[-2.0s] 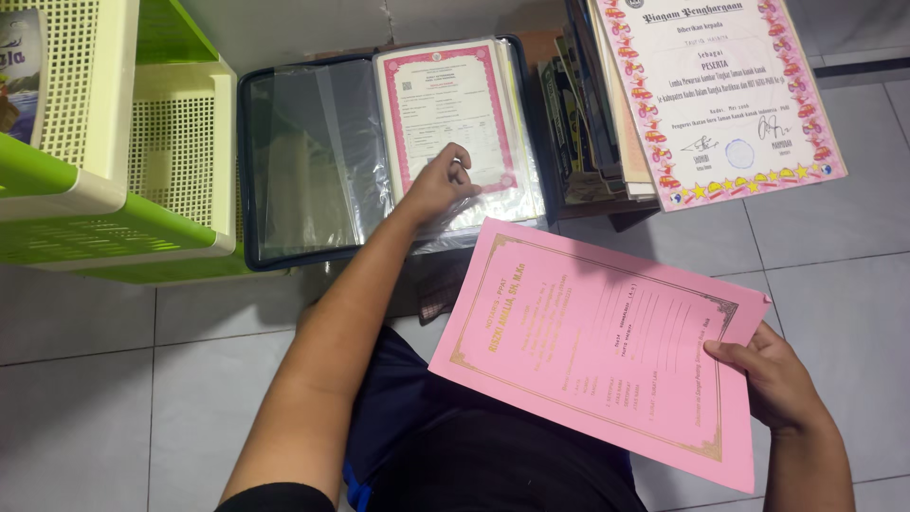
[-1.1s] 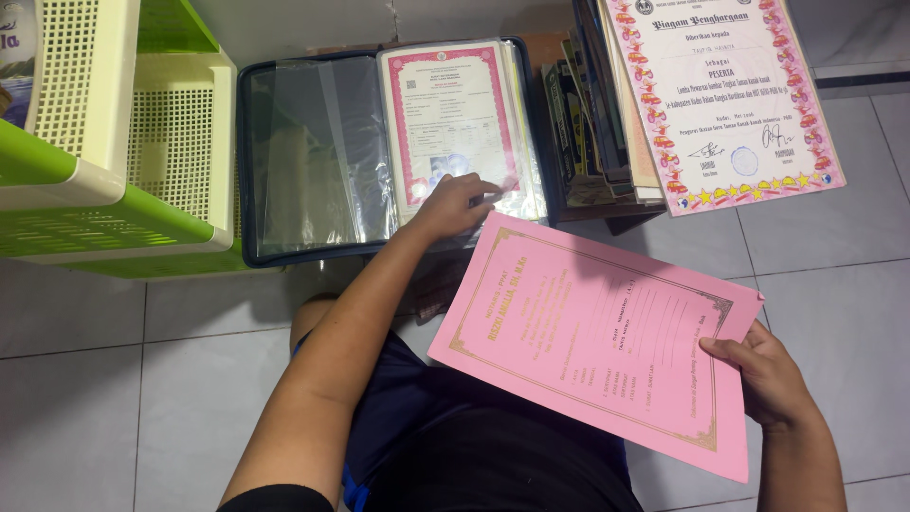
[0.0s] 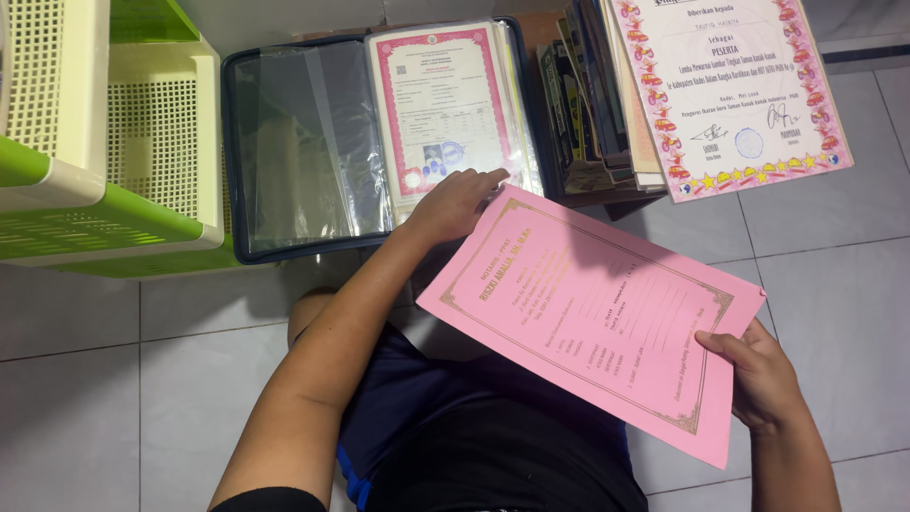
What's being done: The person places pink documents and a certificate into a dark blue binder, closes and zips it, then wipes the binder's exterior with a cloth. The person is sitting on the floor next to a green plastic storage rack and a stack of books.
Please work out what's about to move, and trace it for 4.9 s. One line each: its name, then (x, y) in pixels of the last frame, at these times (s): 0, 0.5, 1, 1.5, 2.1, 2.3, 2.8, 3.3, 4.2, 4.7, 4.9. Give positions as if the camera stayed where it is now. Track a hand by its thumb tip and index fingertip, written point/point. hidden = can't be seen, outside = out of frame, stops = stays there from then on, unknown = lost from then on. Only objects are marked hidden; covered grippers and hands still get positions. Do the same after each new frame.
pink document with gold border: (591, 320) (564, 316) (536, 308) (535, 306) (531, 299) (528, 293) (526, 287) (531, 288) (536, 292) (532, 315) (530, 332)
left hand: (496, 209)/(502, 176) (451, 208)/(456, 196) (416, 209)/(412, 205) (391, 219)/(388, 211) (376, 241)/(373, 241) (413, 262)/(422, 249) (415, 247)/(426, 236) (427, 222)/(399, 195) (406, 216)/(406, 208) (431, 206)/(432, 199) (447, 201)/(445, 197)
right hand: (705, 335)/(693, 307) (665, 354)/(666, 320) (623, 358)/(624, 327) (619, 359)/(626, 330) (610, 356)/(618, 325) (603, 358)/(614, 328) (598, 364)/(606, 334) (607, 359)/(608, 329) (614, 362)/(618, 331) (620, 357)/(619, 325) (622, 358)/(619, 330)

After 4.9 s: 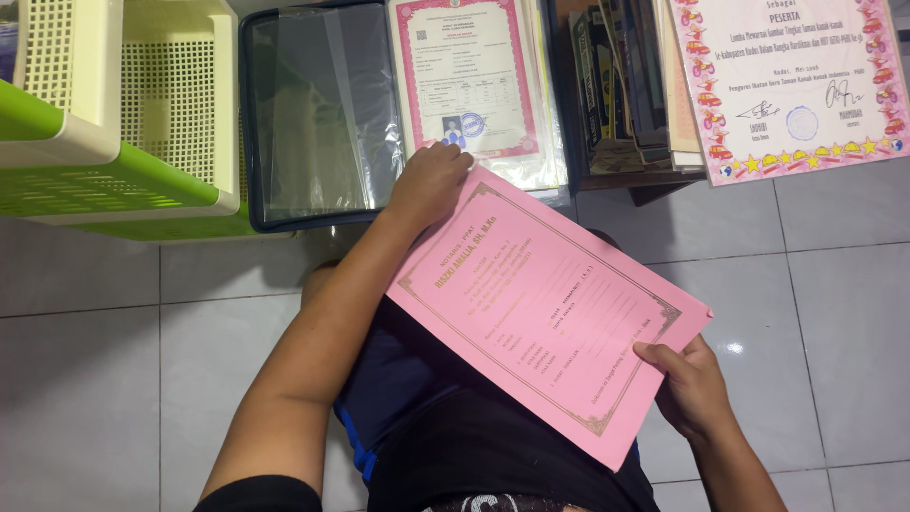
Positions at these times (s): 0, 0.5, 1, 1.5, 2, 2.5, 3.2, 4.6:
pink document with gold border: (547, 313) (577, 337) (579, 301) (563, 278) (545, 262) (550, 261) (544, 271) (522, 283)
left hand: (466, 175)/(465, 171) (484, 162)/(473, 159) (484, 174)/(475, 162) (487, 178)/(488, 172) (426, 175)/(428, 168) (411, 187)/(406, 190) (415, 187)/(411, 186) (422, 190)/(395, 169)
right hand: (642, 344)/(641, 315) (682, 354)/(674, 326) (684, 330)/(672, 303) (649, 324)/(649, 291) (622, 326)/(624, 297) (630, 323)/(636, 295) (615, 346)/(620, 322) (571, 289)/(560, 247)

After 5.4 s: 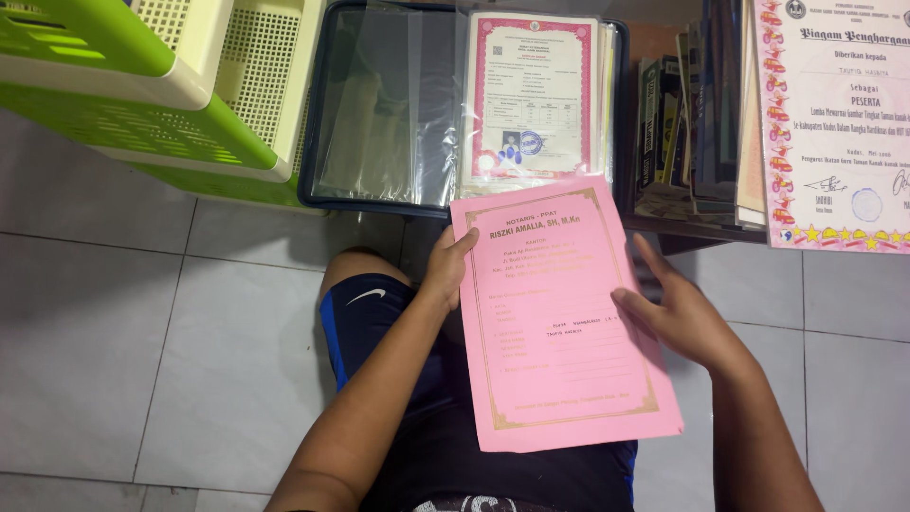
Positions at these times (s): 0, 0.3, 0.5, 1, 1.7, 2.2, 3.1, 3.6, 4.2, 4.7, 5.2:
pink document with gold border: (559, 306) (551, 309) (555, 302) (554, 301) (559, 308) (542, 249) (553, 210) (562, 112) (542, 141) (543, 124) (550, 129)
left hand: (475, 231)/(482, 223) (473, 232)/(482, 224) (473, 229)/(479, 220) (477, 227)/(483, 217) (489, 225)/(496, 219) (451, 190)/(459, 172) (450, 127)/(449, 108) (366, 148)/(376, 141) (430, 139)/(362, 106) (398, 161)/(352, 138) (498, 145)/(498, 116)
right hand: (619, 293)/(642, 237) (528, 207)/(523, 188) (478, 198)/(468, 180) (476, 188)/(477, 182) (471, 187)/(470, 179) (619, 214)/(634, 177) (608, 229)/(608, 191) (613, 136)/(641, 88) (594, 148)/(630, 106) (591, 137)/(621, 105) (549, 160)/(565, 133)

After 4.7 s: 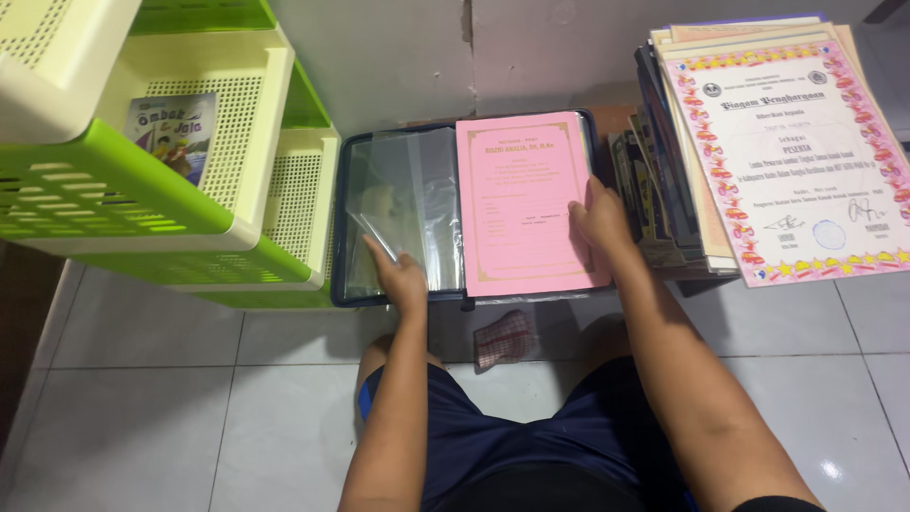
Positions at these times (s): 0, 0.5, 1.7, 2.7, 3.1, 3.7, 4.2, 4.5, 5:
stack of certificates with floral border: (793, 162) (793, 162) (793, 162) (793, 162) (788, 166) (781, 172) (786, 180) (811, 168) (806, 165)
left hand: (404, 252)/(363, 238) (487, 229)/(484, 204) (525, 299)/(525, 268) (415, 266)/(379, 242) (412, 268)/(372, 250) (630, 217)/(588, 172) (765, 229)/(719, 177) (747, 232)/(707, 177) (729, 232)/(707, 190)
right hand: (573, 206)/(595, 175) (538, 232)/(548, 207) (552, 241)/(571, 205) (753, 221)/(780, 191) (835, 196)/outside (855, 177)/(871, 172) (861, 176)/(859, 186) (904, 168)/(899, 168) (890, 166)/(884, 148)

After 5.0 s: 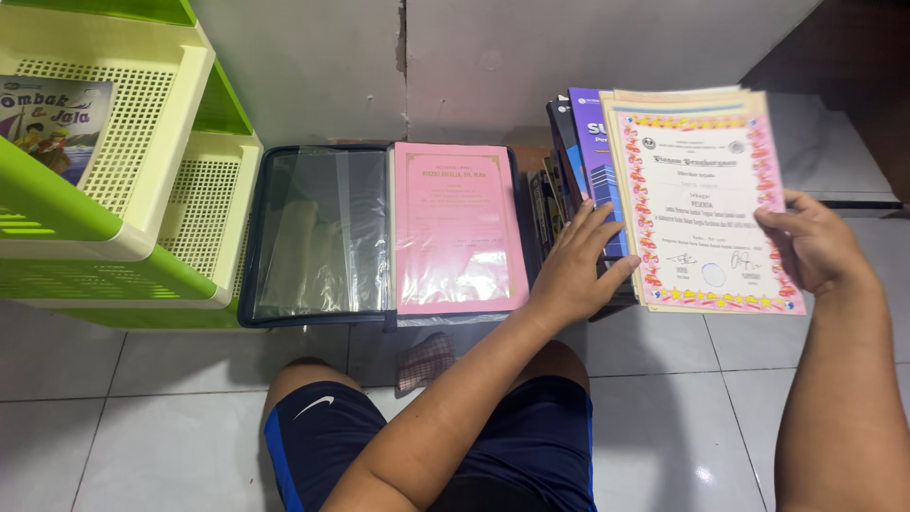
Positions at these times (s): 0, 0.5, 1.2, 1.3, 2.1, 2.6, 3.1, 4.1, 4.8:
stack of certificates with floral border: (701, 206) (690, 172) (477, 213) (479, 202) (482, 186) (506, 189) (465, 155) (454, 223) (454, 225)
left hand: (637, 261)/(620, 222) (598, 196)/(590, 177) (421, 226)/(418, 200) (422, 220)/(422, 205) (342, 274)/(283, 255) (445, 263)/(438, 231) (504, 291)/(504, 286) (337, 275)/(284, 259) (302, 233)/(301, 230)
right hand: (761, 213)/(757, 197) (773, 205)/(807, 176) (501, 240)/(511, 224) (502, 239)/(511, 224) (520, 225)/(536, 203) (560, 248)/(582, 210) (517, 199)/(544, 141) (489, 232)/(514, 202) (487, 233)/(505, 210)

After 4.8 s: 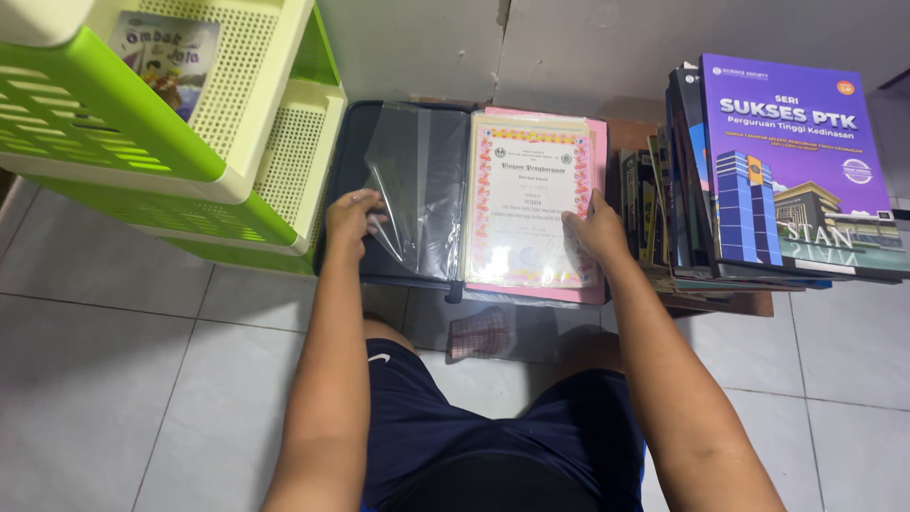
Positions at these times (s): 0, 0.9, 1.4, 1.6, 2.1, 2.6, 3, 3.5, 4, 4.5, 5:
dark blue zip binder with clear sleeves: (465, 196) (465, 196) (465, 196) (465, 196) (465, 196) (465, 196) (465, 196) (465, 196) (465, 196) (459, 197) (494, 193)
left hand: (377, 194)/(375, 191) (381, 178)/(380, 183) (588, 226)/(584, 210) (585, 238)/(579, 214) (588, 245)/(582, 219) (589, 261)/(595, 231) (525, 304)/(544, 250) (526, 293)/(546, 255) (529, 288)/(530, 251) (364, 267)/(356, 259) (483, 267)/(485, 226)
right hand: (565, 215)/(588, 193) (572, 219)/(592, 199) (577, 216)/(605, 190) (583, 219)/(599, 198) (588, 219)/(597, 208) (594, 236)/(617, 210) (584, 305)/(588, 267) (577, 266)/(586, 236) (549, 200)/(574, 174) (557, 198)/(573, 173) (560, 204)/(576, 182)

